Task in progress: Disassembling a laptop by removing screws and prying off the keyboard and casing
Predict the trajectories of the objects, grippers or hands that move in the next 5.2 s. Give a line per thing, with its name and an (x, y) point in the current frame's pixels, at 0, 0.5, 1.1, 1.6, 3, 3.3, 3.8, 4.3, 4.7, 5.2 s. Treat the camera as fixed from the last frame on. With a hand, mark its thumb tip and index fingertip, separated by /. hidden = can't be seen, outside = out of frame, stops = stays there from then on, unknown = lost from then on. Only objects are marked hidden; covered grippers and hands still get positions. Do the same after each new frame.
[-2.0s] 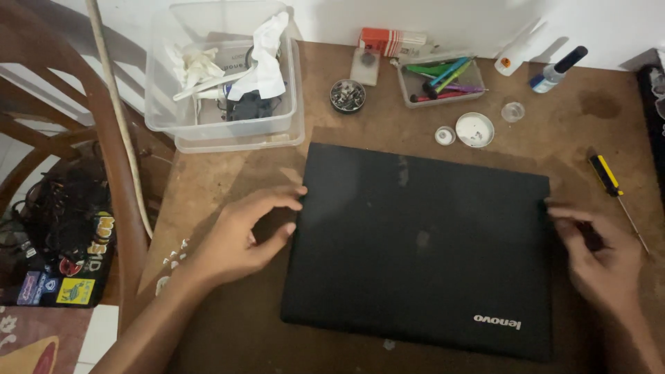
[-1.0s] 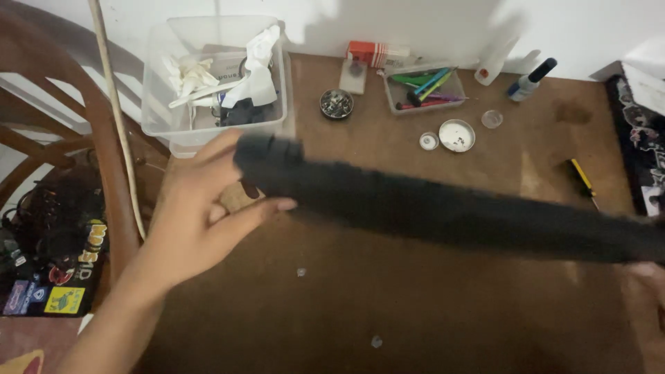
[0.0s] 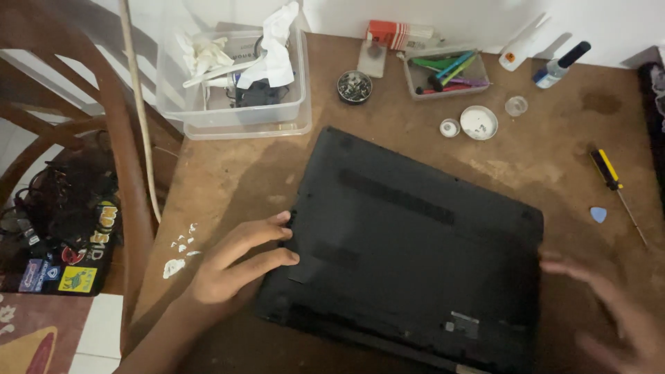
black Lenovo laptop: (405, 255) (401, 249) (498, 201) (441, 241) (408, 240) (406, 246) (418, 241) (409, 226) stops
left hand: (277, 260)/(296, 253) (268, 252)/(300, 245) (389, 225)/(393, 151) (392, 202)/(429, 147) (420, 182)/(424, 168) (418, 182)/(419, 173) (383, 337)/(387, 239) (369, 309)/(373, 238) (372, 299)/(371, 248) (370, 299)/(369, 259)
right hand: (566, 323)/(547, 268) (409, 150)/(398, 150) (632, 188)/(605, 166) (638, 294)/(615, 294) (506, 283)/(551, 288) (505, 284)/(540, 282) (512, 244)/(525, 193) (482, 238)/(503, 190) (470, 213)/(502, 186) (470, 214)/(503, 192)

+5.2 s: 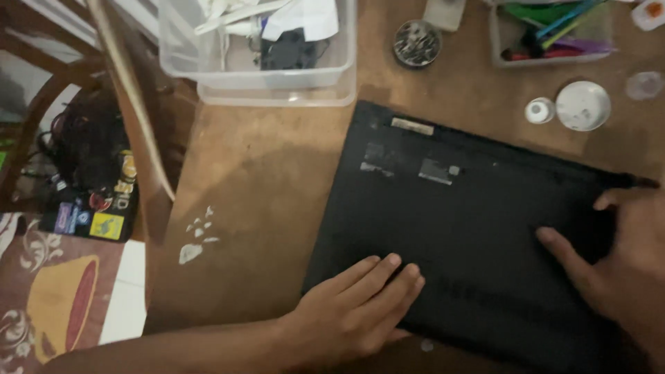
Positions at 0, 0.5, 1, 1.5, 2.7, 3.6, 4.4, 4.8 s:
lime green precision screwdriver: (565, 29) (565, 29) (565, 29) (565, 29) hidden hidden (528, 316) (489, 322)
left hand: (418, 336)/(421, 284) (391, 364)/(415, 354) (359, 321)/(381, 276) (372, 324)/(405, 243) (417, 334)/(440, 287) (418, 333)/(441, 288) (404, 324)/(435, 275) (402, 323)/(433, 276)
right hand: (550, 228)/(607, 209) (551, 345)/(561, 245) (516, 368)/(532, 307) outside (561, 54)/(533, 43) outside (531, 322)/(596, 323) (487, 330)/(531, 332)

